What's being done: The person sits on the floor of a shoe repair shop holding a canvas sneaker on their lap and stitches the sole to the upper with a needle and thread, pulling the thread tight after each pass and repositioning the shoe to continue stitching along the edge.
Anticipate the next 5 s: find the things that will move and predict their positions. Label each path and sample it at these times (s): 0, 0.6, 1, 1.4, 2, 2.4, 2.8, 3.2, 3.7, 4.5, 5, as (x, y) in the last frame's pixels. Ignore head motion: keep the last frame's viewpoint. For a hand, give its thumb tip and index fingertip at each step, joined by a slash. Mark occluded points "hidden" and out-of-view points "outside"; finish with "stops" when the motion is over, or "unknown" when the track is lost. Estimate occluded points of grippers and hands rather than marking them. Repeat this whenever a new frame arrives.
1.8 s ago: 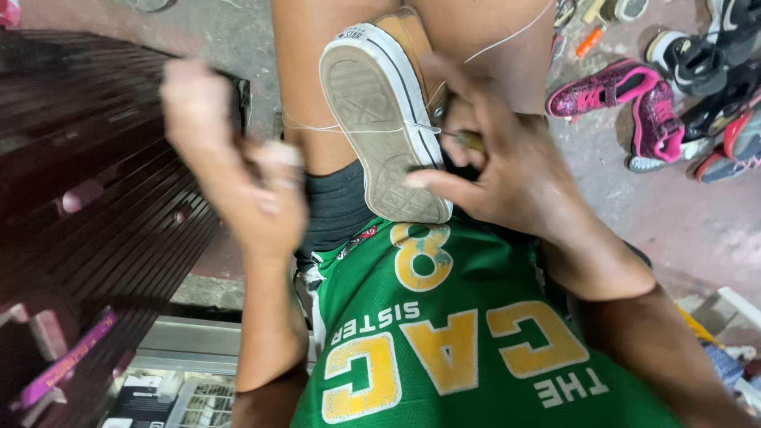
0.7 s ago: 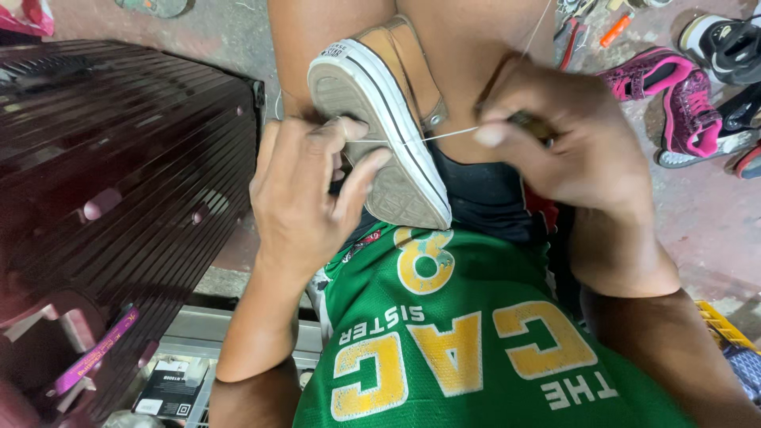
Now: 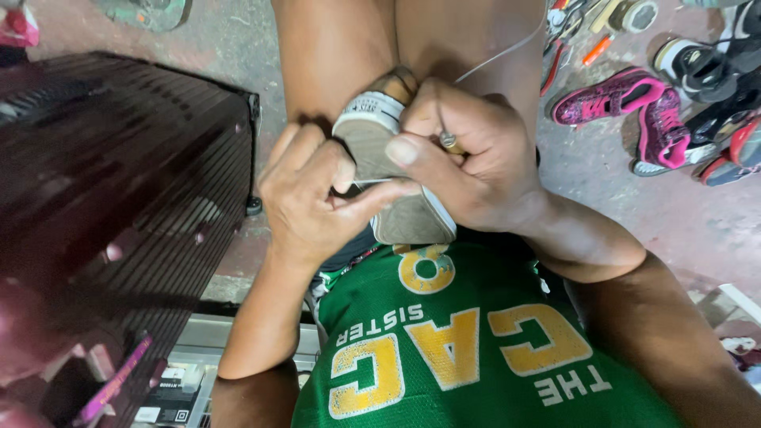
tan canvas sneaker: (388, 157) (390, 173) (413, 190) (420, 181) (411, 177) (404, 185) (397, 191) (394, 190) (392, 184) (400, 196) (401, 188)
wooden-handled stitching awl: (449, 141) (573, 117) (537, 213) (503, 217) (466, 200) (456, 191) (463, 185) (459, 178) (465, 179) (446, 191) (442, 191)
white stitching thread: (386, 180) (406, 180) (456, 165) (397, 180) (397, 180) (397, 180) (397, 180) (397, 180) (384, 196) (403, 203) (406, 189)
left hand: (406, 184)/(327, 189) (273, 137)/(253, 153) (369, 192)/(349, 138) (405, 178)/(389, 128) (409, 174)/(386, 123) (410, 173)/(385, 130) (401, 179)/(384, 129) (398, 182)/(377, 133) (359, 219)/(342, 215) (386, 220)/(387, 207) (397, 211)/(384, 192)
right hand: (401, 142)/(427, 154) (660, 86)/(583, 90) (507, 199)/(495, 182) (469, 206)/(452, 186) (478, 204)/(449, 186) (460, 187)/(440, 180) (452, 178)/(436, 178) (432, 182)/(439, 182) (437, 185)/(445, 181) (433, 196)/(448, 189) (434, 195)/(456, 191)

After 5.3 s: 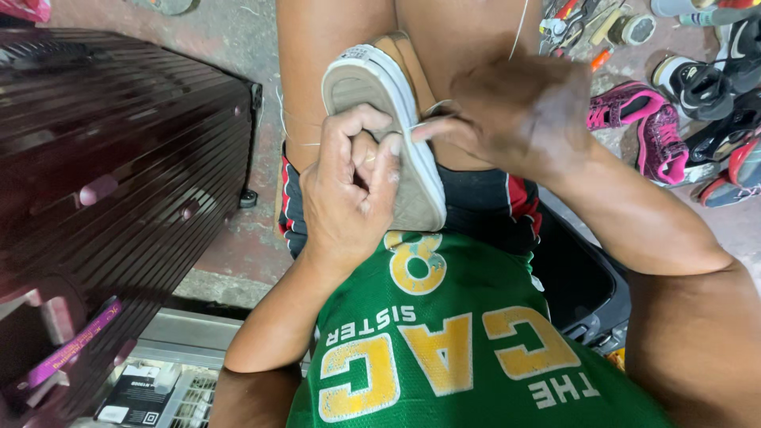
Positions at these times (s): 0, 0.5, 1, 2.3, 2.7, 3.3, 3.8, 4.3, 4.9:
tan canvas sneaker: (385, 131) (395, 128) (417, 125) (414, 128) (392, 122) (377, 133) (369, 139) (376, 118) (379, 134)
wooden-handled stitching awl: (442, 112) (514, 107) (524, 133) (558, 88) (524, 107) (470, 138) (439, 141) (437, 127) (486, 131)
white stitching thread: (414, 126) (429, 113) (466, 125) (461, 120) (445, 125) (421, 133) (392, 133) (341, 142) (349, 147)
left hand: (392, 142)/(376, 120) (423, 137)/(358, 105) (457, 152)/(449, 124) (454, 166)/(408, 54) (442, 170)/(377, 56) (363, 178)/(314, 110) (331, 162)/(322, 149) (232, 157)/(205, 206) (271, 152)/(280, 158)
right hand: (420, 136)/(472, 110) (491, 97)/(525, 97) (500, 126)/(537, 130) (530, 76)/(544, 71) unknown

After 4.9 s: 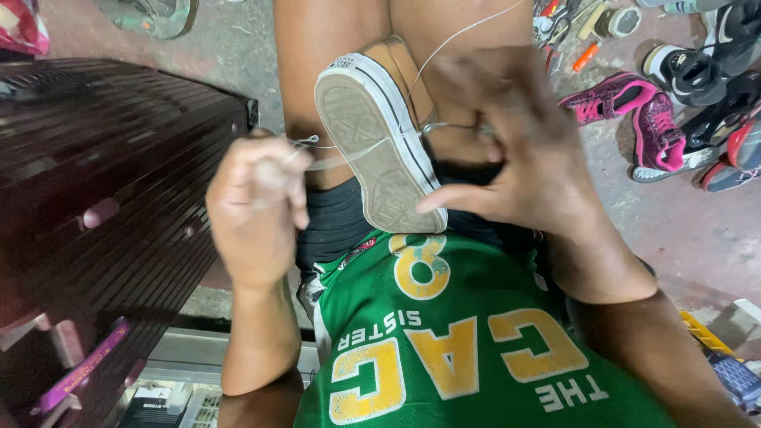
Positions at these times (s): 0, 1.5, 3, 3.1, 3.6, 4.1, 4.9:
tan canvas sneaker: (380, 140) (383, 115) (405, 119) (402, 115) (391, 112) (380, 124) (383, 131)
wooden-handled stitching awl: (485, 131) (472, 103) (488, 143) (483, 140) (442, 125) (471, 106) (470, 97)
white stitching thread: (351, 155) (364, 134) (375, 132) stops
left hand: (276, 164)/(285, 169) (387, 142)/(320, 144) (370, 88)/(368, 46) (371, 83)/(367, 37) (380, 94)/(362, 44) (376, 92)/(358, 46) (362, 162)/(310, 92)
right hand: (416, 203)/(441, 63) (460, 72)/(463, 98) (452, 130)/(430, 111) (451, 131)/(428, 110) (452, 129)/(425, 108) (440, 106)/(423, 100) (430, 112)/(435, 105)

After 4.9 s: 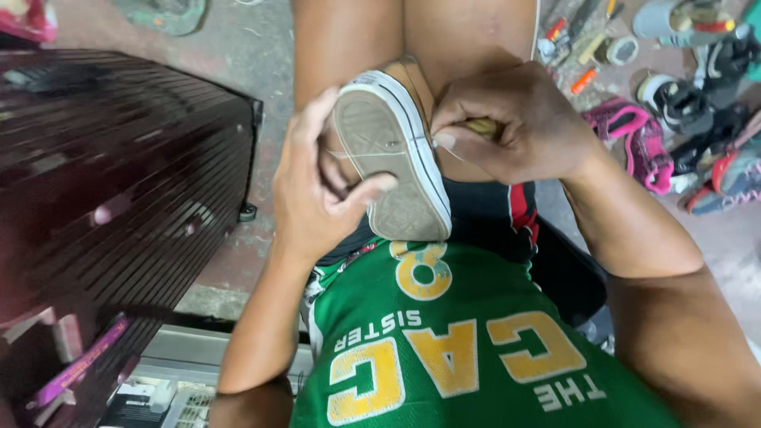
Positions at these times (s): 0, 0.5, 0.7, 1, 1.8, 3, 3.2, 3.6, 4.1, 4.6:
tan canvas sneaker: (392, 151) (397, 158) (398, 156) (398, 152) (398, 136) (442, 150) (428, 150) (409, 154) (419, 151) (427, 154)
wooden-handled stitching awl: (476, 126) (467, 138) (464, 139) (456, 137) (437, 120) (508, 168) (503, 148) (461, 155) (506, 177) (603, 176)
white stitching thread: (378, 153) (373, 169) (380, 169) (396, 159) (402, 134) (446, 147) (419, 140) (392, 146) (443, 159) (473, 159)
left hand: (370, 178)/(326, 110) (289, 177)/(305, 179) (343, 150)/(359, 133) (379, 157)/(377, 140) (385, 147)/(375, 136) (433, 148)/(435, 141) (381, 140)/(367, 114) (325, 149)/(318, 114) (404, 170)/(404, 109) (448, 168)/(382, 81)
right hand: (438, 136)/(443, 131) (450, 145)/(445, 130) (448, 143)/(445, 128) (443, 142)/(445, 128) (423, 129)/(470, 115) (479, 172)/(500, 137) (467, 149)/(470, 117) (443, 146)/(456, 141) (492, 177)/(489, 172) (512, 182)/(526, 178)

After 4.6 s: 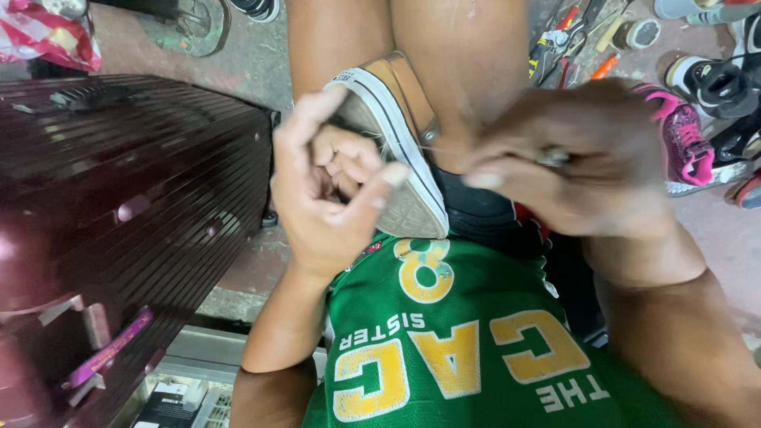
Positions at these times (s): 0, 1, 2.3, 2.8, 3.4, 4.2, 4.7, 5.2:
tan canvas sneaker: (388, 145) (366, 144) (372, 136) (378, 146) (381, 146) (363, 138) (375, 144) (363, 112)
wooden-handled stitching awl: (552, 157) hidden (427, 126) (430, 126) (428, 132) (427, 131) (479, 143) (424, 45)
white stitching thread: (434, 149) (448, 59) (366, 144) (336, 139) (367, 146) (382, 143) (410, 146) (346, 137)
left hand: (411, 159)/(337, 78) (428, 187)/(324, 85) (278, 163)/(254, 201) (233, 150)/(227, 165) (360, 147)/(324, 173) (302, 121)/(294, 162) (353, 151)/(324, 144) (375, 119)/(280, 142)
right hand: (465, 167)/(479, 164) (620, 50)/(618, 31) (376, 154)/(375, 91) (387, 160)/(391, 94) (411, 165)/(402, 99) (406, 128)/(409, 120) (440, 143)/(445, 141) (399, 67)/(404, 94)

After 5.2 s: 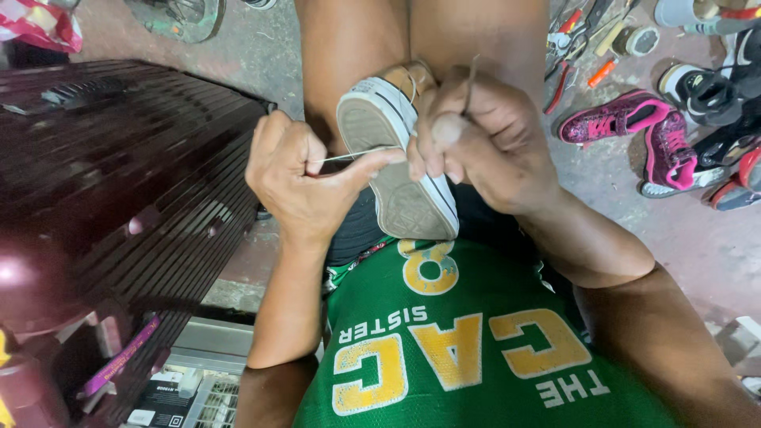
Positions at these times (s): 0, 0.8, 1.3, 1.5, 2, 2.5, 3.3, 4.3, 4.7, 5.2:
tan canvas sneaker: (398, 152) (377, 132) (398, 198) (402, 230) (437, 246) (435, 230) (428, 200) (432, 187) (438, 183) (431, 186)
wooden-handled stitching awl: (467, 101) (433, 50) hidden hidden hidden (498, 254) (474, 207) (488, 177) (520, 167) (521, 167)
white stitching thread: (363, 153) (379, 144) (481, 81) (491, 96) (525, 147) (525, 147) (525, 147) (396, 170) (395, 175) (410, 150)
left hand: (403, 151)/(313, 175) (367, 123)/(317, 115) (411, 214)/(340, 145) (409, 247)/(351, 159) (436, 260)/(408, 193) (444, 252)/(417, 176) (431, 206)/(414, 140) (436, 194)/(414, 129) (321, 170)/(325, 174) (352, 213)/(328, 182)
right hand: (442, 121)/(443, 142) (385, 40)/(391, 61) outside unknown

